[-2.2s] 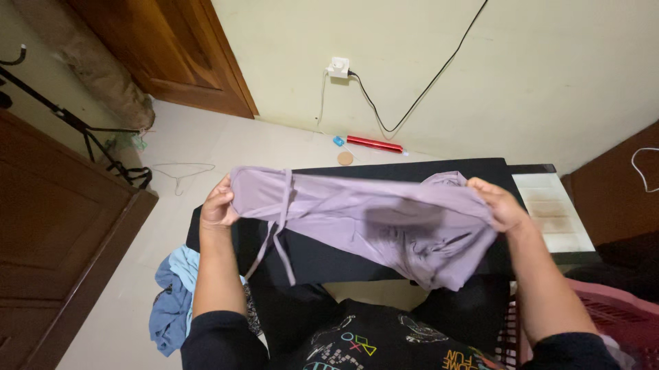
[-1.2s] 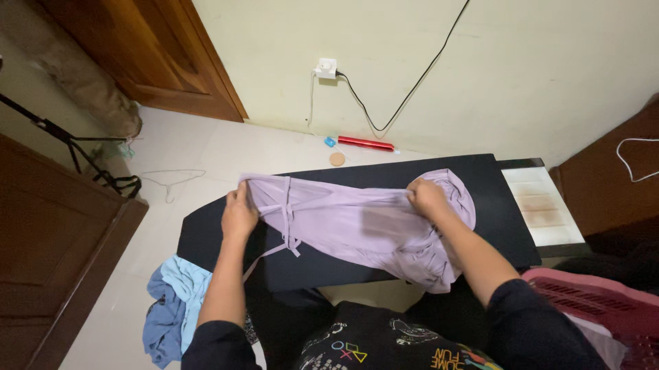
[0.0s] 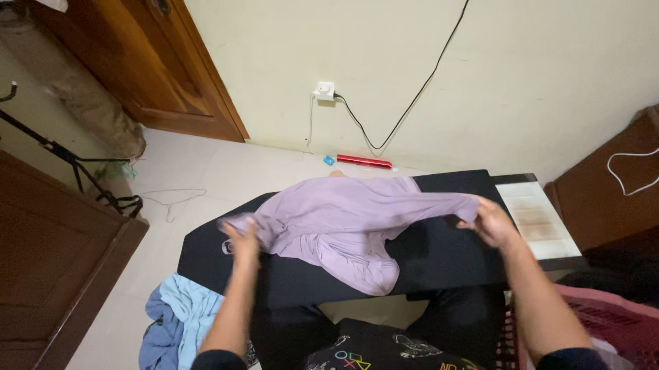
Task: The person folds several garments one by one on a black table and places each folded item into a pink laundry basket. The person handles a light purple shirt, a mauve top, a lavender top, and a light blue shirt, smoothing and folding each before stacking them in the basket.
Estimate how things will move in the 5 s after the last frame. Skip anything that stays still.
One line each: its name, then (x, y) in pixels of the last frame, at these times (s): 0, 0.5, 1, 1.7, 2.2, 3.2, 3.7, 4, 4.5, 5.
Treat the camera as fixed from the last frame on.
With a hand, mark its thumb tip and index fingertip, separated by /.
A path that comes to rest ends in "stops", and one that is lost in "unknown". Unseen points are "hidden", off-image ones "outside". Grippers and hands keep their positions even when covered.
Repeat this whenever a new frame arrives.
lavender top: (345, 221) (348, 216) (374, 76) (358, 161) (322, 208) (245, 220) (256, 212) (322, 186) (343, 210) (326, 179)
left hand: (252, 220)/(225, 223) (330, 203)/(304, 198) (221, 103)/(187, 96) (212, 151)/(176, 129) (216, 236)/(182, 225) (238, 243)/(198, 213) (185, 238)/(130, 222) (194, 228)/(149, 217) (207, 212)/(202, 209) (175, 190)/(151, 196)
right hand: (469, 202)/(455, 202) (373, 232)/(370, 235) (543, 108)/(529, 93) (539, 134)/(535, 126) (487, 202)/(482, 200) (283, 216)/(275, 208) (359, 199)/(352, 193) (454, 157)/(448, 143) (465, 235)/(457, 224) (494, 194)/(490, 188)

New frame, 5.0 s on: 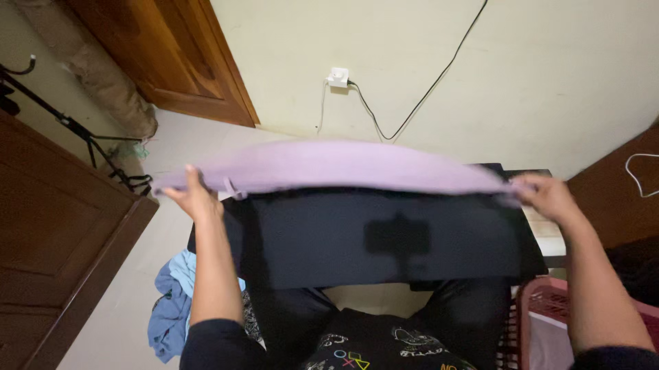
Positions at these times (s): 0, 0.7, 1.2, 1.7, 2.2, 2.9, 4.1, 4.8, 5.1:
lavender top: (345, 168) (347, 203) (359, 224) (359, 216) (360, 218) (379, 120) (382, 201) (363, 188) (362, 183)
left hand: (190, 170)/(165, 176) (180, 226)/(168, 230) (312, 209)/(307, 201) (366, 217)/(356, 193) (340, 219)/(342, 203) (294, 110)/(293, 95) (309, 179)/(305, 176) (369, 206)/(378, 197) (365, 204)/(378, 192)
right hand: (517, 192)/(514, 185) (515, 229)/(513, 224) (438, 239)/(426, 233) (379, 214)/(370, 193) (395, 189)/(391, 183) (468, 82)/(468, 77) (459, 209)/(452, 208) (375, 211)/(377, 189) (381, 198)/(381, 186)

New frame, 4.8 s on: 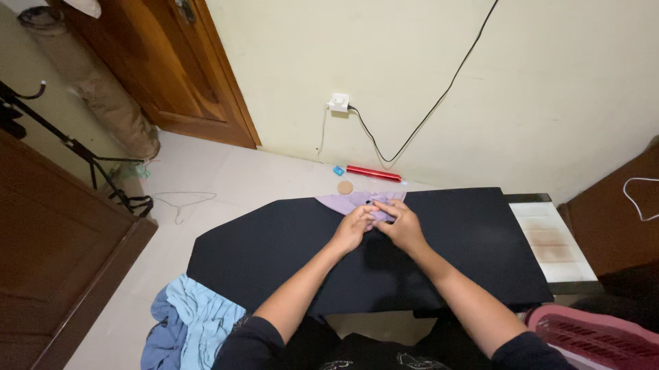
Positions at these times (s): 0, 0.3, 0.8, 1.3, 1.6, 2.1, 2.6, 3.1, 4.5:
lavender top: (362, 201) (361, 197) (372, 201) (367, 150) (361, 136) (359, 146) (368, 147) (370, 250) (367, 252)
left hand: (369, 219)/(377, 210) (364, 217)/(377, 205) (351, 212)/(362, 206) (336, 130)/(335, 129) (331, 120)/(336, 104) (323, 131)/(328, 118) (337, 136)/(335, 117) (358, 290)/(368, 271) (352, 283)/(352, 284)
right hand: (374, 224)/(375, 202) (380, 211)/(380, 199) (384, 219)/(380, 211) (411, 142)/(411, 152) (407, 116)/(402, 120) (400, 124)/(400, 128) (417, 125)/(413, 128) (414, 293)/(411, 296) (394, 298)/(387, 295)

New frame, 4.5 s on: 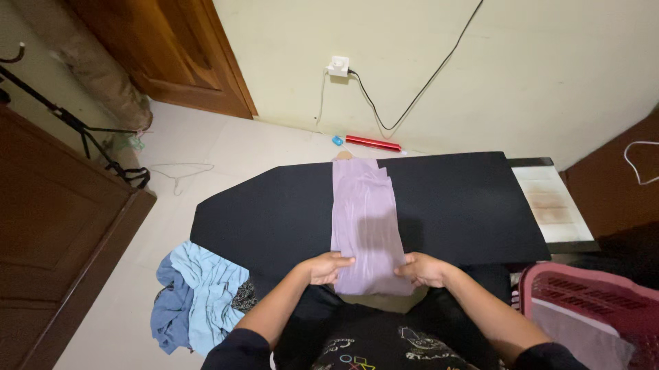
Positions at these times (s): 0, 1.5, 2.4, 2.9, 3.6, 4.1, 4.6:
lavender top: (368, 226) (359, 210) (357, 227) (358, 218) (362, 229) (383, 238) (380, 249)
left hand: (353, 256)/(352, 257) (336, 226)/(321, 219) (336, 290)/(331, 282) (331, 205)/(331, 215) (344, 247)/(348, 249) (348, 241)/(351, 238) (357, 237)/(360, 235)
right hand: (394, 270)/(388, 267) (391, 225)/(402, 209) (404, 288)/(399, 287) (378, 213)/(381, 210) (385, 245)/(378, 240) (413, 242)/(405, 232) (414, 235)/(405, 227)

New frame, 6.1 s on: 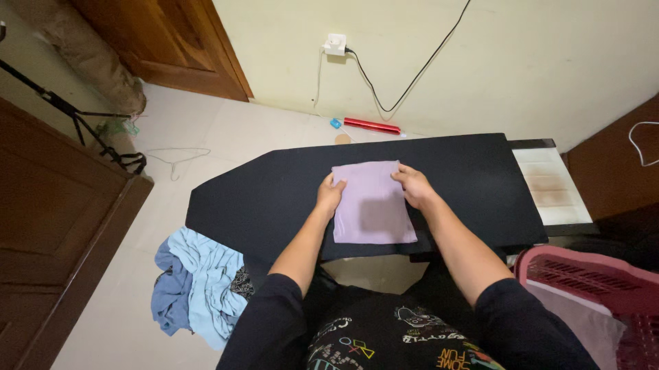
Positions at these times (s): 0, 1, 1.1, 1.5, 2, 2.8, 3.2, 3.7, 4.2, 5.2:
lavender top: (371, 202) (372, 212) (379, 216) (483, 253) (569, 362) (563, 337) (563, 337) (563, 337) hidden hidden
light blue shirt: (210, 281) (210, 281) (210, 281) (210, 281) (210, 281) (210, 281) (210, 281) (210, 281) (198, 263) (190, 256)
left hand: (346, 178)/(343, 170) (346, 216)/(356, 220) (353, 214)/(363, 218) (464, 218)/(468, 223) (582, 320)/(581, 332) (540, 280)/(550, 260) (433, 212)/(436, 196) (304, 202)/(303, 192) (220, 264)/(216, 259) (167, 262)/(172, 254)
right hand: (394, 173)/(390, 165) (396, 221)/(389, 218) (404, 225)/(394, 222) (511, 266)/(492, 258) outside (528, 354)/(539, 362) (533, 287)/(558, 279) (406, 223)/(401, 213) (352, 222)/(345, 218) (318, 229)/(312, 226)

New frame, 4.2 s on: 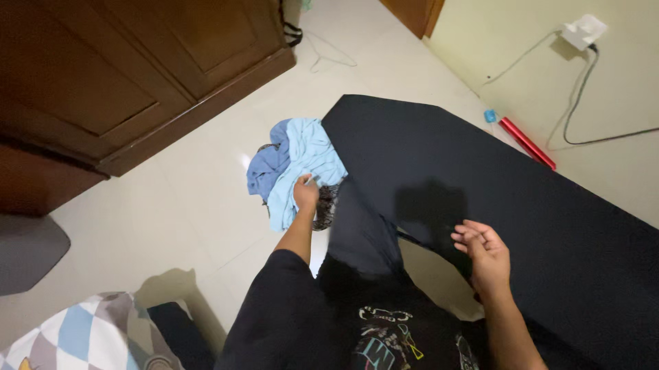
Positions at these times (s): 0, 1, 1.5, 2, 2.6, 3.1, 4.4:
light blue shirt: (304, 168) (305, 159) (343, 179) (402, 195) (548, 101) (463, 195) (468, 203)
left hand: (312, 178)/(311, 172) (279, 149)/(286, 145) (388, 218)/(400, 213) (312, 153)/(329, 152) (418, 26)/(446, 2) (413, 198)/(412, 199) (422, 235)/(428, 235)
right hand: (470, 231)/(463, 222) (431, 214)/(424, 206) (405, 192)/(402, 194) (528, 227)/(522, 228) outside (602, 271)/(627, 260) (503, 198)/(499, 205)

